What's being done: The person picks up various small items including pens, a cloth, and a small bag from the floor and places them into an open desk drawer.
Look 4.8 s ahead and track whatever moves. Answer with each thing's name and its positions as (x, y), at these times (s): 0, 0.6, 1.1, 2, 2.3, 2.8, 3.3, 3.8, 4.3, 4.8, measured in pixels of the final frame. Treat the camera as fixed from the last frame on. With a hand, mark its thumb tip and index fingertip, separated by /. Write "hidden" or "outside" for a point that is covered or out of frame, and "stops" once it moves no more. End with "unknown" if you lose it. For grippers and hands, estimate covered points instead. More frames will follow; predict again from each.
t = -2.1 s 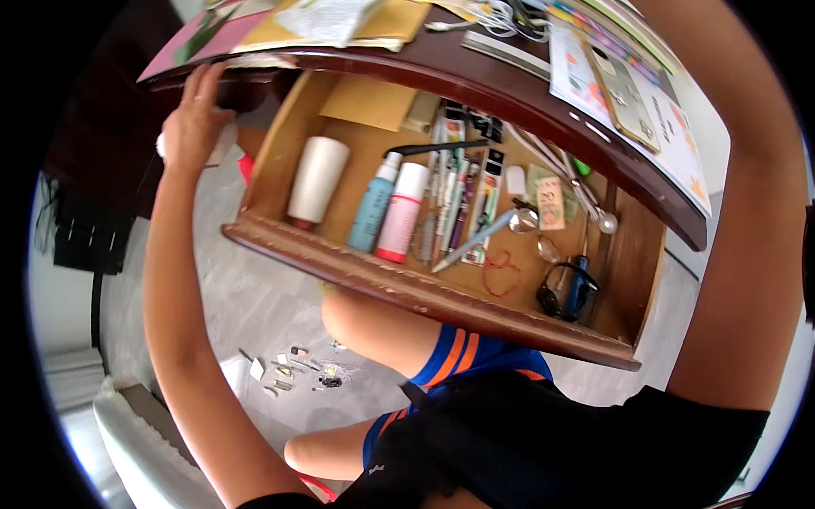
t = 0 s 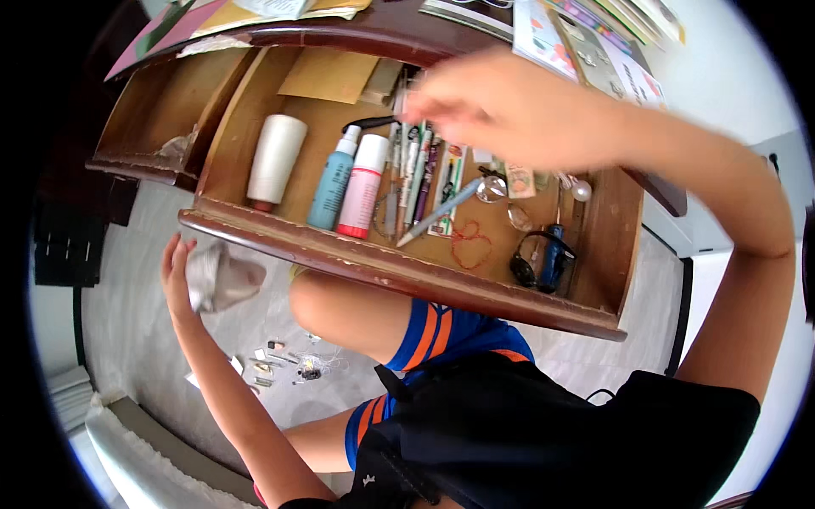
white cloth: (224, 277) (270, 382) (281, 390) (338, 419) (362, 410) (356, 407) (356, 411) (346, 411) (326, 422) (325, 421)
crumpled green banknote: (262, 368) (262, 368) (262, 368) (262, 368) (262, 368) (262, 368) (231, 366) (204, 367) (65, 164) hidden
folded green banknote: (264, 382) (264, 382) (264, 382) (264, 382) (264, 382) (240, 371) (215, 358) (186, 357) hidden hidden
folded orange and green banknotes: (520, 179) (520, 169) (372, 100) hidden hidden hidden hidden hidden hidden hidden
left hand: (180, 244)/(178, 234) (233, 360)/(228, 352) (248, 370)/(241, 364) (343, 393)/(340, 389) (364, 391)/(363, 386) (355, 387)/(349, 379) (352, 390)/(347, 380) (357, 398)/(351, 390) (347, 402)/(340, 396) (342, 399)/(337, 393)
right hand: (443, 130)/(414, 114) (536, 161)/(510, 137) (374, 98)/(383, 67) (232, 386)/(233, 393) (257, 373)/(259, 380) (253, 360)/(244, 362) (226, 358)/(226, 352) (193, 359)/(191, 351) unknown

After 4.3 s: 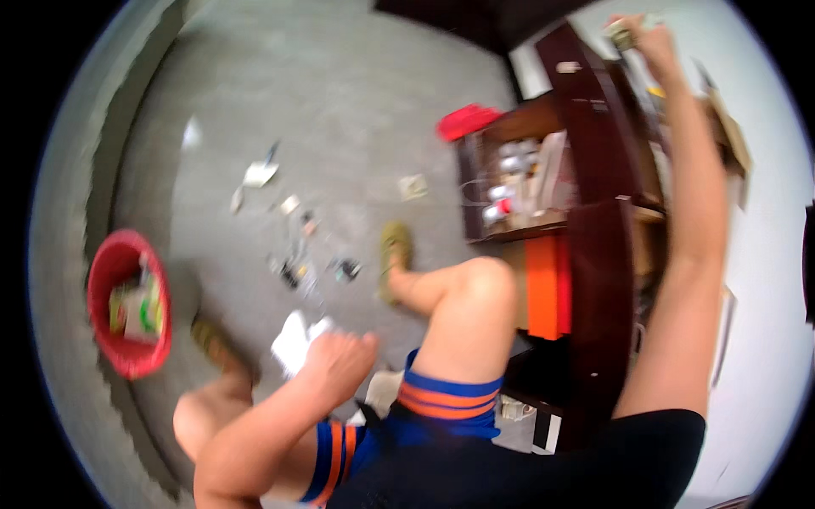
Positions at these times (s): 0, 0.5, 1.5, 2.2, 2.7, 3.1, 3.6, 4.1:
white cloth: (301, 341) (298, 339) (291, 333) (304, 352) (296, 369) (281, 352) (273, 366) (277, 365)
small square packet: (413, 187) (413, 187) (406, 195) (616, 400) (633, 400) hidden hidden hidden
left hand: (355, 358)/(356, 346) (351, 350)/(352, 340) (335, 342)/(338, 326) (337, 339)/(345, 311) (328, 357)/(331, 320) (347, 356)/(345, 333) (321, 356)/(317, 335) (330, 362)/(331, 336)
right hand: (617, 12)/(612, 14) (579, 35)/(586, 43) (401, 186)/(399, 185) (622, 413)/(652, 374) (644, 394)/(640, 392) (383, 145)/(358, 142) (267, 160)/(260, 159) (283, 169)/(278, 167)

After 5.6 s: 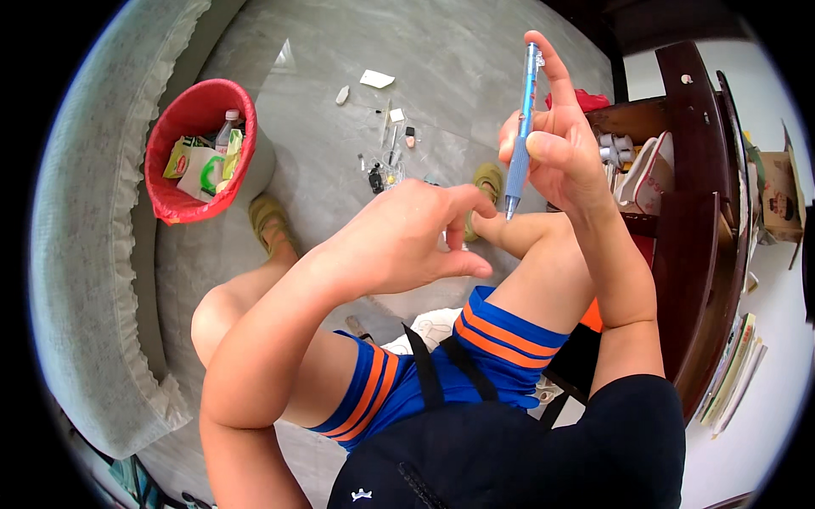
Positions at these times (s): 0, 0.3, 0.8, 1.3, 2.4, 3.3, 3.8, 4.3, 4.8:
white cloth: (453, 248) (438, 290) (453, 256) (460, 250) (461, 261) (465, 270) (462, 286) (443, 251) (361, 260)
blue pen: (522, 131) (513, 128) (531, 123) (530, 130) (510, 140) (549, 145) (597, 166) (697, 366) hidden
left hand: (478, 266)/(476, 213) (501, 257)/(489, 216) (482, 197)/(473, 212) (482, 207)/(474, 216) (489, 226)/(494, 200) (502, 200)/(503, 206) (496, 230)/(492, 227) (493, 201)/(483, 197) (416, 207)/(403, 189)
right hand: (530, 136)/(529, 41) (524, 130)/(527, 44) (548, 114)/(558, 46) (533, 112)/(561, 57) (531, 95)/(519, 76) (565, 150)/(566, 92) (586, 170)/(558, 187) (700, 363)/(701, 344) (730, 306)/(742, 276)

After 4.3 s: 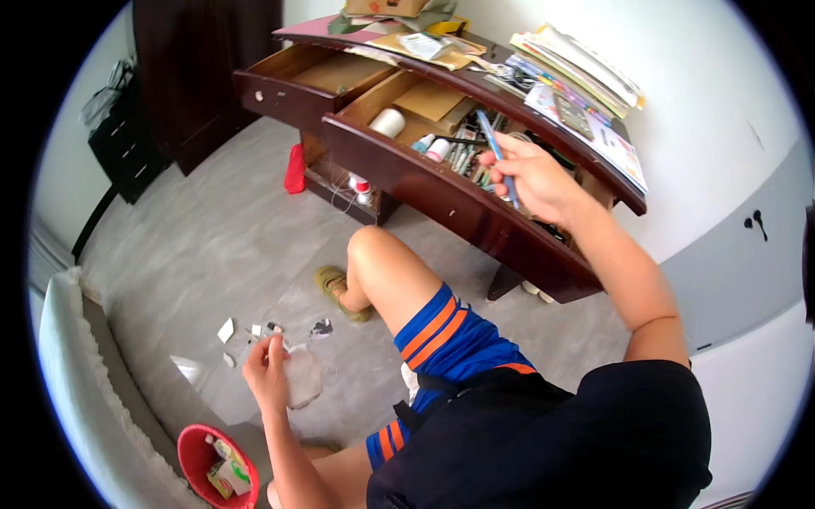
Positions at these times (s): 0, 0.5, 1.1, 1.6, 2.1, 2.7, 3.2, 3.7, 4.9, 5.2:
white cloth: (301, 377) (292, 421) (322, 417) (314, 408) (314, 398) (306, 401) (284, 402) (322, 402) (303, 398) (287, 388)
blue pen: (497, 157) hidden hidden hidden hidden hidden hidden (468, 153) stops
clear pen with tan grip: (257, 338) (257, 338) (257, 338) (259, 341) (205, 348) (201, 345) (227, 247) (494, 117) hidden hidden
left hand: (278, 336)/(280, 336) (272, 379)/(264, 378) (340, 384)/(338, 385) (326, 376)/(319, 374) (335, 369)/(326, 363) (335, 373)/(329, 368) (325, 369)/(309, 351) (327, 375)/(314, 358) (333, 370)/(326, 363) (312, 363)/(305, 368)
right hand: (490, 155)/(474, 147) (391, 139)/(375, 110) (283, 319)/(279, 318) (263, 332)/(260, 337) (210, 336)/(196, 330) (206, 319)/(178, 286) (237, 220)/(211, 155) (498, 96)/(499, 73) (222, 247)/(224, 247) (308, 98)/(292, 97)

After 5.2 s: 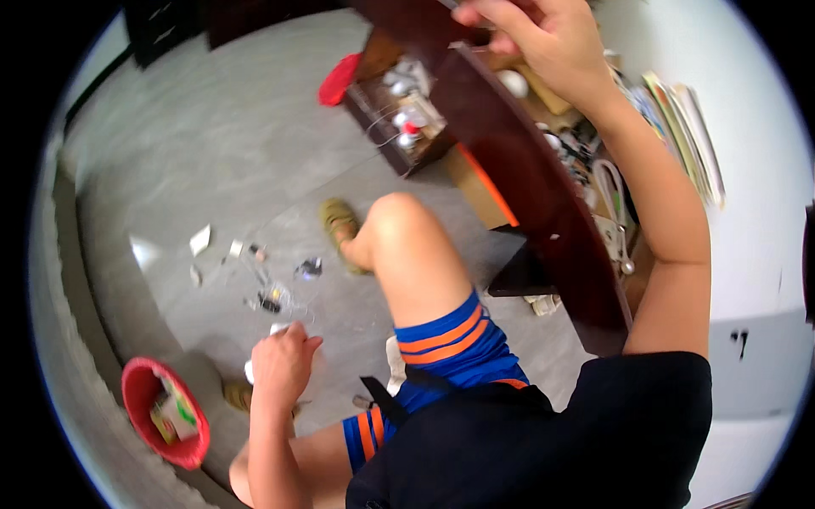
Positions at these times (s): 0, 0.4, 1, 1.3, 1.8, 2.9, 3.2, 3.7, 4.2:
white cloth: (274, 359) (317, 334) (329, 341) (333, 337) (342, 361) (383, 411) (377, 407) (367, 433) (368, 436)
clear pen with tan grip: hidden hidden (579, 205) (583, 212) (473, 351) (445, 339) (420, 336) (413, 349) (398, 361)
left hand: (311, 336)/(301, 339) (303, 305)/(303, 303) (305, 301)/(304, 297) (304, 310)/(302, 302) (449, 384)/(414, 325) (371, 363)/(358, 345) (372, 348)/(343, 323) (341, 366)/(357, 342) (301, 356)/(340, 382)
right hand: (481, 14)/outside (578, 186)/(572, 176) (591, 175)/(585, 164) (593, 208)/(591, 198) (532, 335)/(514, 343) (480, 330)/(472, 304) (467, 323)/(453, 283) (463, 330)/(450, 303) (494, 288)/(495, 290)

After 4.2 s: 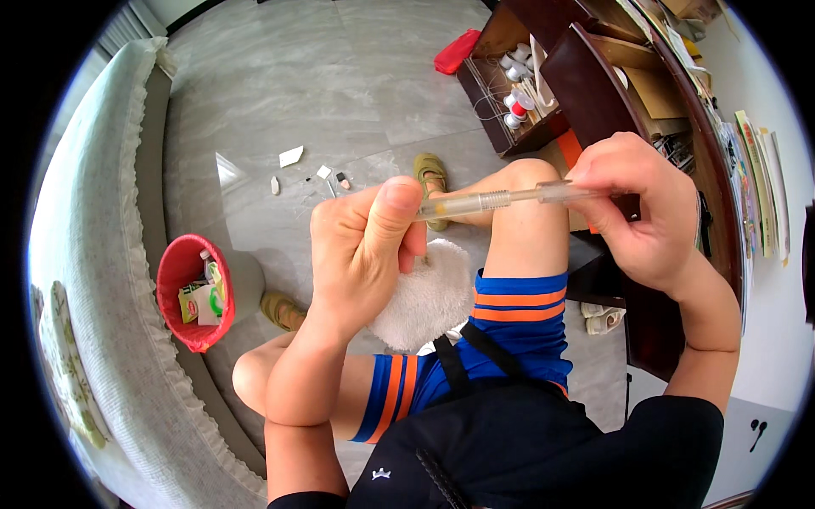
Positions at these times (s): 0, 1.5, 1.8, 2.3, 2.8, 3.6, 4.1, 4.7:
white cloth: (424, 298) (376, 324) (372, 349) (327, 356) (317, 350) (493, 339) (497, 328) (501, 333)
clear pen with tan grip: (490, 201) (419, 235) (406, 251) (310, 281) (297, 247) (473, 231) (471, 263) hidden
clear pen top half: (567, 191) (664, 113) (460, 40) (341, 36) (264, 49) (629, 121) (669, 151) hidden
thin pen refill: (522, 195) (503, 133) (330, 122) (175, 248) hidden hidden hidden hidden
left hand: (404, 163)/(414, 241) (367, 219)/(397, 219) (371, 232)/(400, 232) (298, 272)/(321, 259) (284, 250)/(305, 233) (490, 250)/(487, 227) (491, 268)/(475, 246) (502, 246)/(475, 269)
right hand: (580, 190)/(585, 171) (587, 122)/(579, 99) (396, 95)/(376, 83) (179, 216)/(185, 209) (245, 89)/(253, 108) (690, 178)/(680, 182) (650, 142)/(661, 152) (661, 152)/(666, 164)

